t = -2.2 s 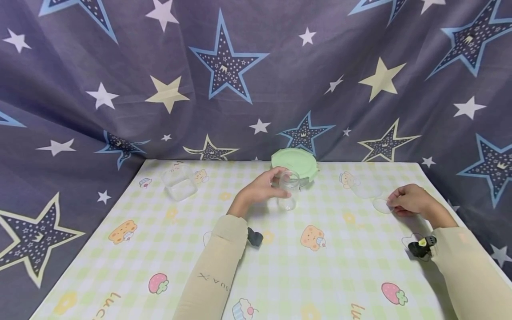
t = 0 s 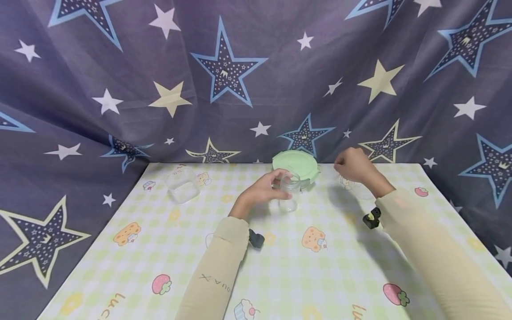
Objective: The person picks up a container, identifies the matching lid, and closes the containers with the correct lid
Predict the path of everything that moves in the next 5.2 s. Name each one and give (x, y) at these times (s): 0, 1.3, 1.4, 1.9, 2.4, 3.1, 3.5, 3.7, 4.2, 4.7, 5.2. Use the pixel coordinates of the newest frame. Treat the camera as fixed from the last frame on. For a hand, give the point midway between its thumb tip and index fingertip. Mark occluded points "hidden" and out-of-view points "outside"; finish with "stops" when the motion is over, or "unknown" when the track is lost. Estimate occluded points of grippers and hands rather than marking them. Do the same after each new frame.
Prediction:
small round clear lid: (330, 172) (295, 160) (293, 160) (288, 159) stops
left hand: (285, 185) (273, 159) (273, 157) (276, 151) (275, 152) (276, 151) (277, 154) stops
right hand: (327, 166) (296, 155) (294, 154) (289, 152) (286, 152) (288, 156) (289, 157) (289, 157) (287, 154) (285, 156) (285, 158)

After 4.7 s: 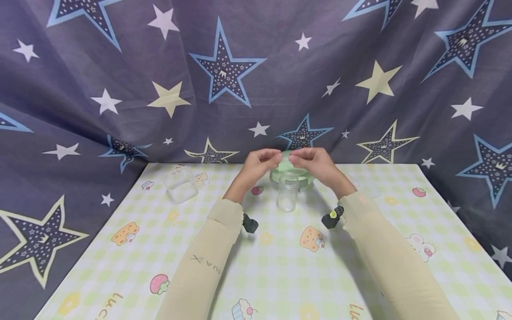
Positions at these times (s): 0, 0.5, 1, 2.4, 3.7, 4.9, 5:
small round clear lid: (286, 156) (286, 157) (290, 160) (293, 171) (288, 179) stops
left hand: (274, 154) (275, 156) (277, 157) (275, 181) (282, 187) stops
right hand: (283, 157) (283, 158) (279, 159) (282, 171) (276, 180) stops

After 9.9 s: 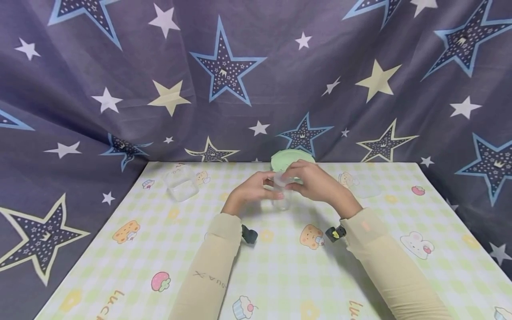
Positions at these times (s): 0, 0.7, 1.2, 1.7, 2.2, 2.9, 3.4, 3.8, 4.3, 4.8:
clear cylindrical jar: (281, 194) (265, 184) (258, 176) (254, 170) stops
small round clear lid: (282, 179) (265, 169) (257, 160) (253, 155) stops
left hand: (278, 187) (261, 180) (253, 169) (250, 164) (250, 162) (245, 163) (230, 163) (205, 164) (176, 172) (168, 179)
right hand: (277, 184) (263, 176) (255, 165) (251, 159) stops

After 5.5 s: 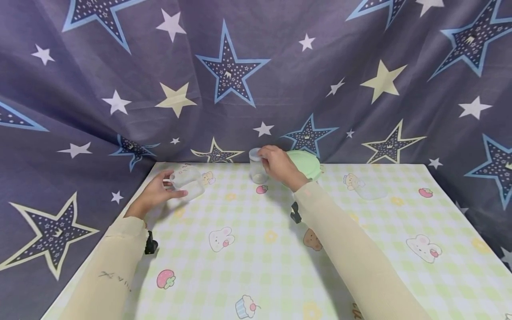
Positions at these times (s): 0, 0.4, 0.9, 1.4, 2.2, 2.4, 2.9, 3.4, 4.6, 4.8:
clear square container: (186, 183) (188, 183) (189, 182) (199, 184) (223, 188) (229, 189) (246, 192) (257, 192) (280, 196) (283, 197)
left hand: (175, 181) (178, 180) (180, 179) (191, 179) (213, 181) (219, 182) (236, 185) (248, 185) (269, 189) (272, 189)
right hand: (254, 157) (254, 157) (254, 157) (254, 158) (254, 158) (255, 158) (255, 158) (262, 158) (314, 161) (323, 162)

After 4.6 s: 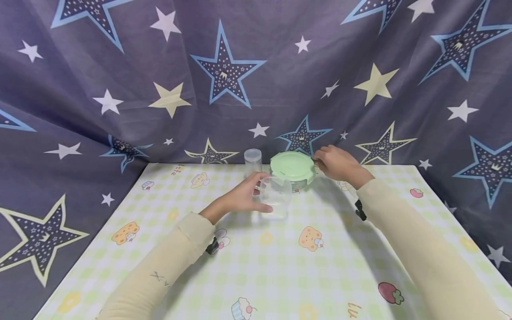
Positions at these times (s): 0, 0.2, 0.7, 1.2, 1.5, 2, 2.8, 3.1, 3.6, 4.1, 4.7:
clear square container: (275, 197) (278, 198) (282, 198) (288, 200) stops
clear square lid: (363, 189) (363, 189) (363, 189) (363, 189) (363, 189) (361, 189) (361, 187) (360, 185) (353, 171) (338, 160) (320, 158)
left hand: (264, 190) (268, 190) (271, 190) (277, 193) (278, 194) (277, 197) (277, 198) (277, 198) (277, 197) (277, 196) (274, 175)
right hand: (309, 162) (318, 163) (336, 169) (352, 174) (360, 176) (365, 183) (367, 184) (366, 181) (358, 168) (343, 157) (326, 155)

